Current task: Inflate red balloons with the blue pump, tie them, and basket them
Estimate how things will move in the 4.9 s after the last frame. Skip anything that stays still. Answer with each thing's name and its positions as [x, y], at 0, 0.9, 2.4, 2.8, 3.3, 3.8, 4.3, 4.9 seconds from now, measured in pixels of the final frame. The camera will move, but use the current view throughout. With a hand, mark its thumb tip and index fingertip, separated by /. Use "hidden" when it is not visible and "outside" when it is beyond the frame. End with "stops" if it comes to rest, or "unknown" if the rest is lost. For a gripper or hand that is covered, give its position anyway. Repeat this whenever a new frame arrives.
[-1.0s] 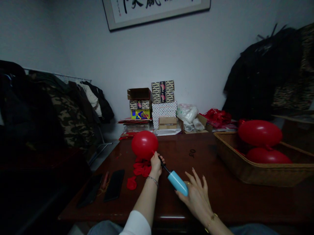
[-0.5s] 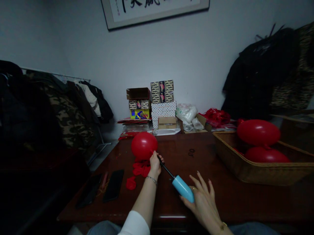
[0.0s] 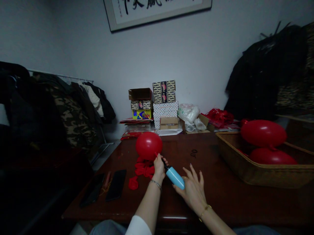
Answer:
blue hand pump: [175, 178] [182, 186] [176, 178] [179, 182] [186, 193] [175, 179] stops
right hand: [176, 184]/[180, 181] [185, 194]/[188, 189] [177, 185]/[181, 181] [181, 191]/[184, 185] [189, 202]/[192, 195] [177, 186]/[181, 183] [177, 185]/[181, 181] [179, 188]/[183, 183]

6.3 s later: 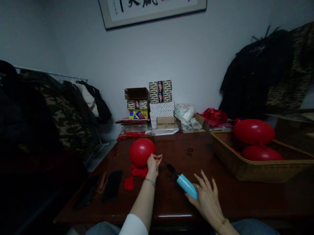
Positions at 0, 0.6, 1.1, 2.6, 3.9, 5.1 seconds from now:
red balloon: [142, 151] [146, 151] [149, 151] [164, 176] [158, 181] [159, 171]
blue hand pump: [186, 185] [205, 173] [209, 173] [213, 178] stops
left hand: [154, 153]/[155, 157] [157, 156]/[158, 160] [158, 157]/[159, 161] [162, 167]/[169, 160] [157, 172]/[163, 166] [151, 172]/[155, 164]
right hand: [189, 193]/[192, 186] [205, 177]/[213, 176] [207, 175]/[216, 170] [164, 178]/[168, 153] [165, 188]/[165, 158] [167, 184]/[165, 160]

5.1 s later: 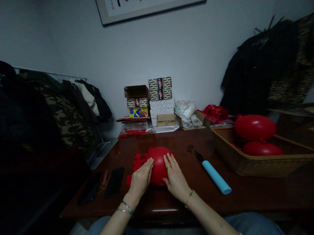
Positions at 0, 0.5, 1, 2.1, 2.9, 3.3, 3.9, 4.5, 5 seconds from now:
red balloon: [159, 167] [157, 178] [157, 181] stops
small pink rubber band: [173, 175] [173, 175] [173, 175] [173, 175] [173, 177] [174, 176] [159, 167] stops
left hand: [151, 169]/[155, 161] [153, 172]/[158, 165] [154, 171]/[160, 166] [151, 170]/[155, 165] [151, 170]/[156, 164] [152, 171]/[156, 164] [153, 171]/[158, 164] stops
right hand: [167, 180]/[165, 157] [154, 186]/[159, 160] [160, 192]/[164, 155] [183, 177]/[181, 172] [176, 181]/[173, 181] [178, 178]/[175, 179] [163, 169]/[159, 168] [158, 171]/[156, 168] [161, 171]/[157, 164]

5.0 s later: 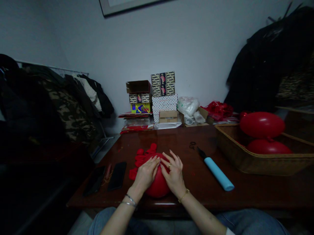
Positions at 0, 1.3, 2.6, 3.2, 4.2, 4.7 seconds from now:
small pink rubber band: [160, 162] [162, 162] [164, 160] [159, 166] [158, 168] [156, 170]
left hand: [157, 166]/[162, 161] [158, 166]/[163, 161] [162, 170]/[167, 166] [156, 165]/[160, 160] [156, 167]/[159, 162] [154, 171]/[157, 167]
right hand: [163, 166]/[159, 159] [165, 164]/[162, 165] [165, 160]/[166, 153] [159, 169]/[159, 157] [156, 169]/[157, 170] [155, 169]/[153, 170]

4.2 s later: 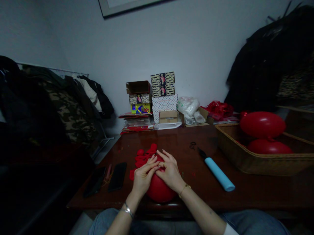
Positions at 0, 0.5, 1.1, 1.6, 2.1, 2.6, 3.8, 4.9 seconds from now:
red balloon: [159, 182] [158, 181] [159, 177] [158, 178] [155, 181] [154, 183] [153, 188] [153, 187]
small pink rubber band: [158, 169] [156, 170] [154, 171] [153, 171] [154, 173] hidden [149, 175] [155, 174]
left hand: [156, 168]/[159, 163] [153, 172]/[156, 167] [152, 170]/[155, 166] [149, 172]/[154, 168] [148, 175]/[154, 174] [152, 178]/[155, 181] [147, 177]/[145, 179] [155, 180]/[154, 166]
right hand: [156, 169]/[157, 171] [155, 170]/[153, 171] [155, 172]/[151, 173] [155, 172]/[152, 173] [154, 173]/[151, 175] [149, 181]/[149, 180] [154, 174]/[152, 174] [158, 174]/[153, 170]

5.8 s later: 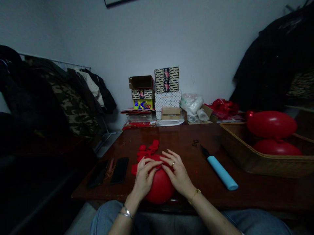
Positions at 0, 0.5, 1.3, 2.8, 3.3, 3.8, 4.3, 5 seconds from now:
small pink rubber band: [161, 164] [161, 166] [161, 169] [156, 165] stops
left hand: [156, 168]/[161, 164] [157, 169]/[166, 163] [154, 163]/[159, 160] [155, 162]/[157, 159] [152, 165]/[154, 159] [155, 168]/[158, 163] [152, 165]/[155, 161] [153, 169]/[156, 164]
right hand: [165, 166]/[160, 158] [163, 165]/[159, 167] [163, 176]/[166, 180] [157, 167]/[156, 159] [158, 164]/[156, 164] stops

